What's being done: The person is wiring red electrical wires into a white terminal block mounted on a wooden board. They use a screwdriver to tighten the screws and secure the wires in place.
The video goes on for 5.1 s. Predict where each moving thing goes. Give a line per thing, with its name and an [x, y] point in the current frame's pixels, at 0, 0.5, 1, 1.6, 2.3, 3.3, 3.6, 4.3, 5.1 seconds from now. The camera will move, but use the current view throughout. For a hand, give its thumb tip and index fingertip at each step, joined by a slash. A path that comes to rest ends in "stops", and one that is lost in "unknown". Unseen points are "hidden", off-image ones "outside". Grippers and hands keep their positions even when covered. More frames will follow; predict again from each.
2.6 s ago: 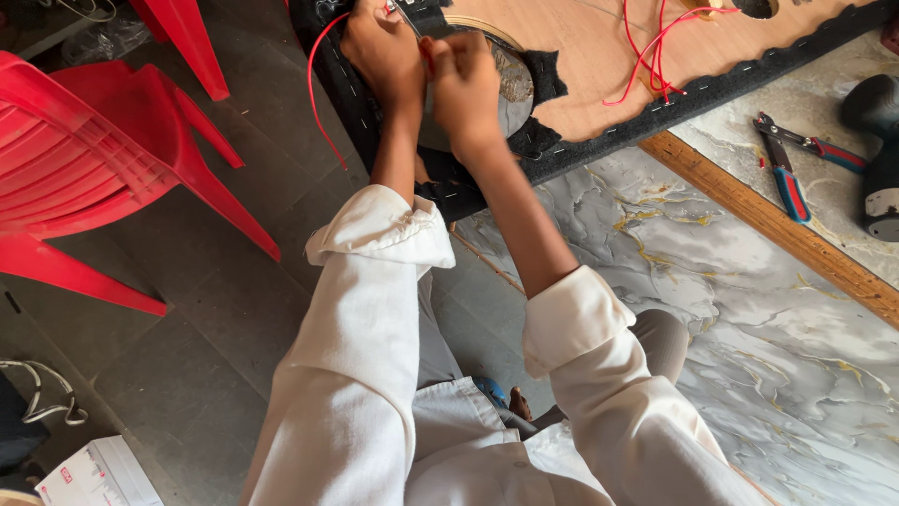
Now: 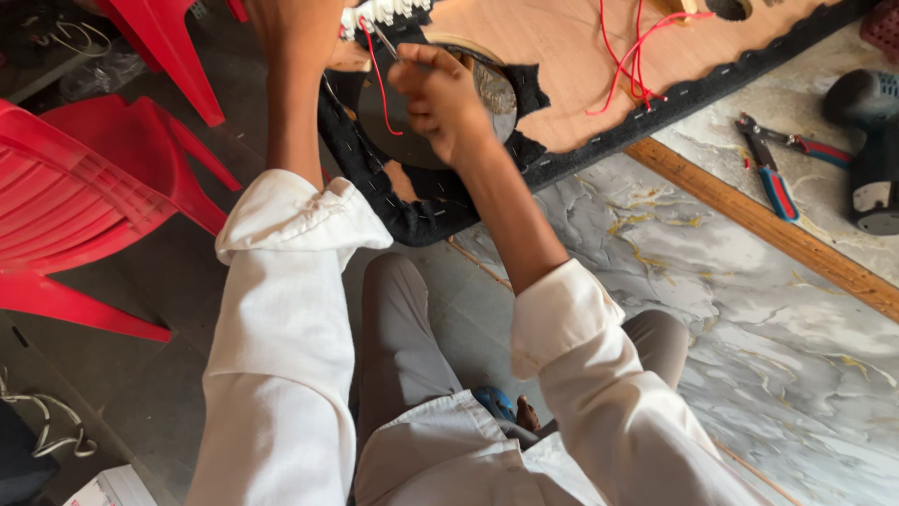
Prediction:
red-handled screwdriver: [399, 60] [407, 63] [403, 66] [445, 88] [451, 86] [447, 85] [445, 84] [588, 64] [504, 64]
short red wire: [381, 82] [381, 82] [381, 82] [393, 104] [383, 112] [365, 109] [391, 97] [395, 107] [395, 107]
left hand: outside/[319, 4] outside/[323, 10] outside/[331, 2] [359, 22]/[344, 10] [373, 30]/[360, 20] [366, 35]/[363, 39] [377, 61]/[361, 48] outside outside
right hand: [401, 71]/[400, 47] [399, 62]/[397, 39] [413, 69]/[405, 53] [444, 104]/[445, 79] [452, 97]/[452, 73] [448, 96]/[448, 88] [446, 96]/[446, 88] [555, 73]/[590, 56] [482, 95]/[507, 72]

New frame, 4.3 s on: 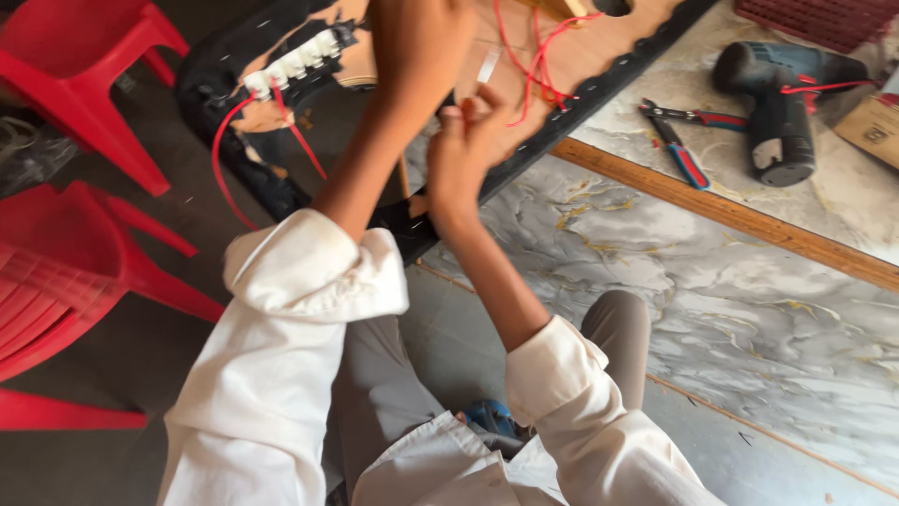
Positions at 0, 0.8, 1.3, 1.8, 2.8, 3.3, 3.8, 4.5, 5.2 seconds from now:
red-handled screwdriver: [475, 93] [396, 107] [407, 90] [410, 97] [426, 91] [429, 93] [427, 93] [433, 91] [436, 91]
short red wire: hidden outside outside [306, 1] [327, 165] [330, 159] [316, 155] [321, 169] [303, 157]
left hand: outside/[460, 5] outside outside [286, 1]/[296, 12] [259, 111]/[261, 125] [258, 104]/[260, 110] [266, 97]/[250, 63] [257, 67]/[257, 62] [272, 69]/[266, 57]
right hand: [446, 107]/[476, 85] [383, 139]/[400, 114] [387, 121]/[414, 97] [405, 105]/[410, 105] [433, 98]/[414, 100] [434, 99]/[417, 101] [432, 99]/[416, 100] [433, 96]/[419, 98] [436, 96]/[425, 82]

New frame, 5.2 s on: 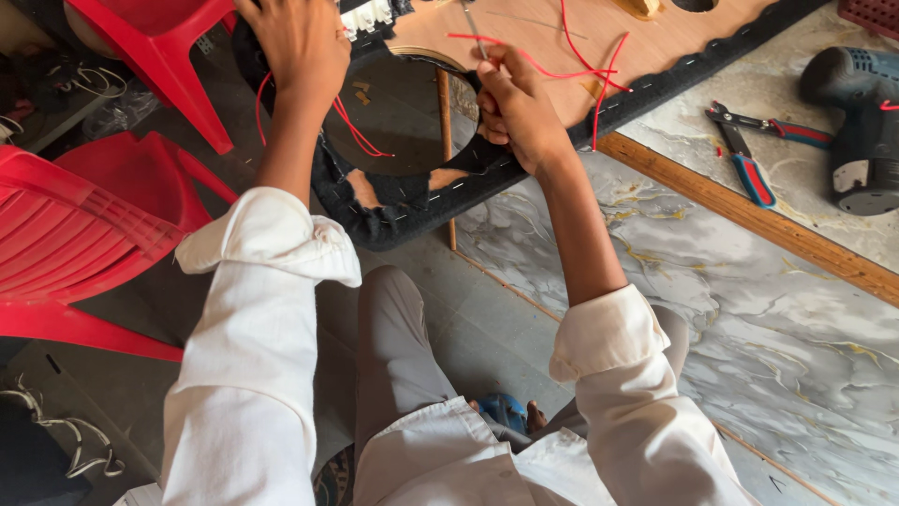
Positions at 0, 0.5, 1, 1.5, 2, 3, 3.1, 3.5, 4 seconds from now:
red-handled screwdriver: [486, 60] [535, 17] [389, 72] [384, 73] [386, 71] [376, 70] [379, 76] [376, 71] [374, 69]
short red wire: [531, 62] [620, 57] [606, 56] stops
right hand: [485, 66]/[476, 50] [532, 10]/[524, 20] [385, 79]/[390, 65] [386, 78]/[386, 75] [386, 83]/[408, 73] [375, 74]/[395, 68] [375, 83]/[392, 63] [373, 76]/[395, 74] [370, 78]/[394, 66]

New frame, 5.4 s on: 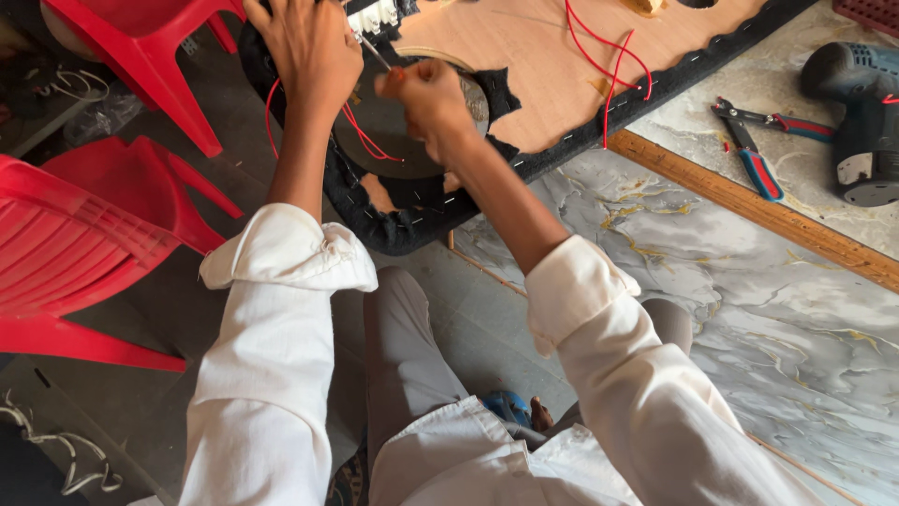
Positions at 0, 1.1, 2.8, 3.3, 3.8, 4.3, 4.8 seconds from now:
red-handled screwdriver: [392, 70] [374, 57] [381, 62] [385, 68] [399, 66] outside [513, 29]
short red wire: [353, 118] hidden hidden [344, 127] [337, 161] stops
short red wire: [632, 55] [632, 55] [632, 55] [632, 55] [632, 55] [611, 40] [510, 70]
right hand: [387, 73]/[407, 79] [394, 95]/[378, 52] [392, 89]/[379, 59] [381, 77]/[375, 53] [399, 74]/[404, 58] [596, 5]/[600, 10] outside

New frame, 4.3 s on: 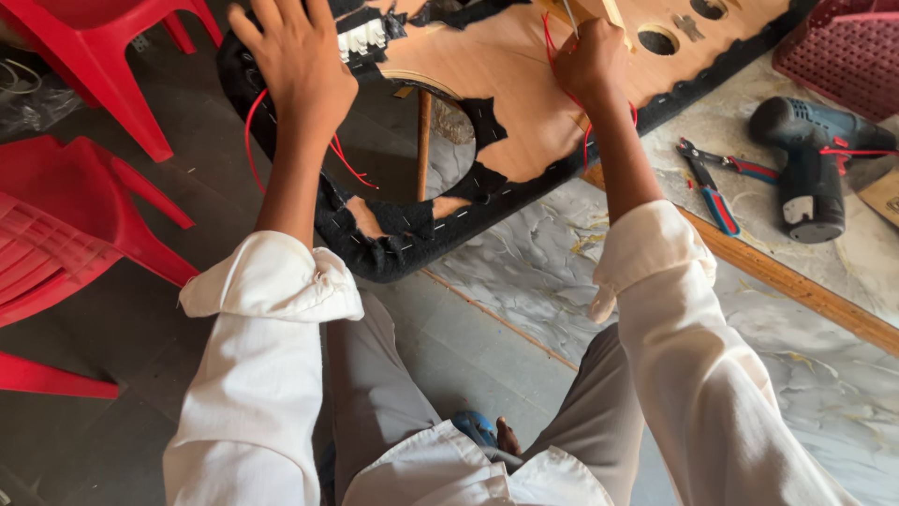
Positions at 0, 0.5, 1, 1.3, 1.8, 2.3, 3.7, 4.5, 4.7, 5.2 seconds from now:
red-handled screwdriver: [575, 31] [500, 58] [406, 93] [432, 79] [433, 88] [433, 90] [423, 96] [395, 86] [397, 82] [399, 89]
short red wire: [590, 77] [500, 98] [371, 127] [385, 138] [389, 141] [384, 136] [391, 132] [384, 141] stops
left hand: [315, 49]/outside [381, 25]/outside [346, 80]/[343, 65] [345, 78]/[345, 56] [345, 71]/[347, 53] [347, 54]/[342, 50] [347, 47]/[348, 50] [351, 44]/[344, 45] [351, 43]/[348, 52] [345, 40]/[346, 57]
right hand: [576, 43]/[579, 48] outside [384, 94]/[397, 107] [412, 83]/[416, 93] [414, 88]/[417, 97] [413, 89]/[418, 100] [408, 96]/[422, 107] [400, 102]/[398, 79] stops

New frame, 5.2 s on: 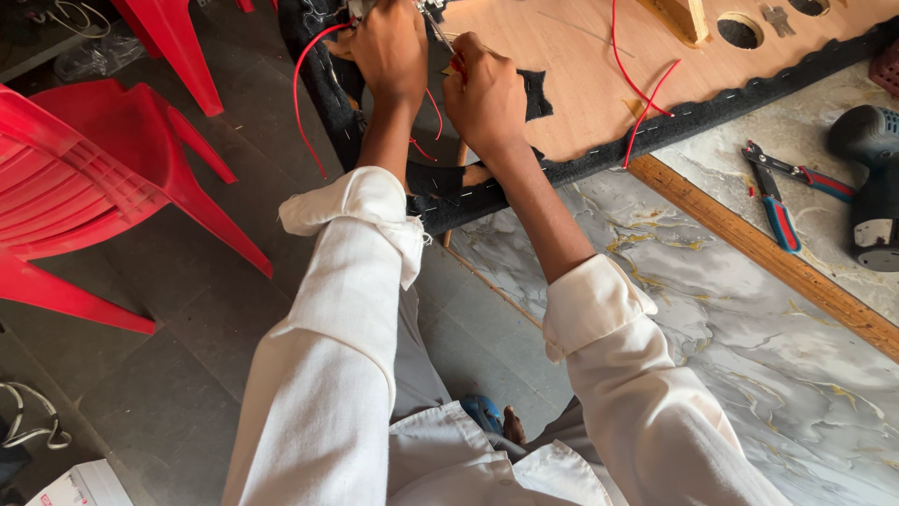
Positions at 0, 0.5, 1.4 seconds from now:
right hand: [458, 75]/[459, 46] [457, 71]/[457, 45] [445, 47]/[468, 49]

